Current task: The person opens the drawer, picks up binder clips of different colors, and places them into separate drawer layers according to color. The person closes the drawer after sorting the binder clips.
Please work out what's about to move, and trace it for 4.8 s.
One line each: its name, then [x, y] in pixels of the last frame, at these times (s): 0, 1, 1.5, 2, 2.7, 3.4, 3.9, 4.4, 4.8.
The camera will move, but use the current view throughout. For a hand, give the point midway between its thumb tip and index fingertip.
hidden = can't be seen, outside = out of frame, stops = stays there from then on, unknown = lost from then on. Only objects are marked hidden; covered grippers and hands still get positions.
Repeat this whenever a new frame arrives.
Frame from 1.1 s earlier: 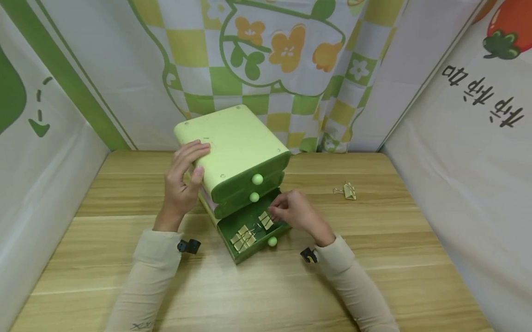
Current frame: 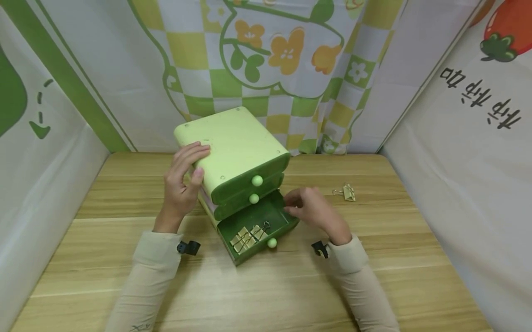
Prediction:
gold binder clip: [348, 193] [344, 192] [344, 198] [333, 200] [311, 195] [288, 203] [274, 215] [267, 225] [265, 225]
right hand: [277, 205] [332, 183] [334, 187] [331, 192] [313, 185] [287, 193] [271, 205] [264, 213] [270, 207]

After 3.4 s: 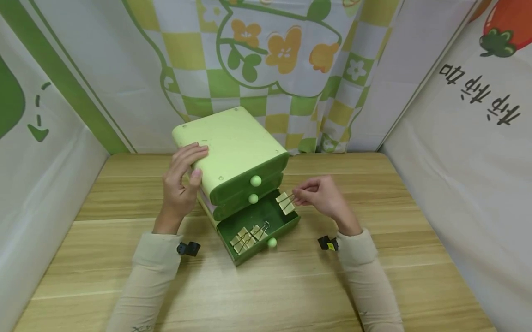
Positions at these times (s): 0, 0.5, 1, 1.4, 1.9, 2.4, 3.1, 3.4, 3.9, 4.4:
gold binder clip: [286, 203] [272, 215] [265, 225] [263, 225] [263, 225] [263, 225] [263, 225] [263, 225] hidden hidden
dark green drawer with round knob: [258, 228] [258, 228] [258, 228] [258, 228] [258, 228] [258, 228] [256, 225] [253, 223] [250, 219] [247, 216]
right hand: [286, 192] [270, 205] [264, 213] [269, 206] [272, 224] [265, 246] [261, 240] [259, 236] [255, 227] [250, 220]

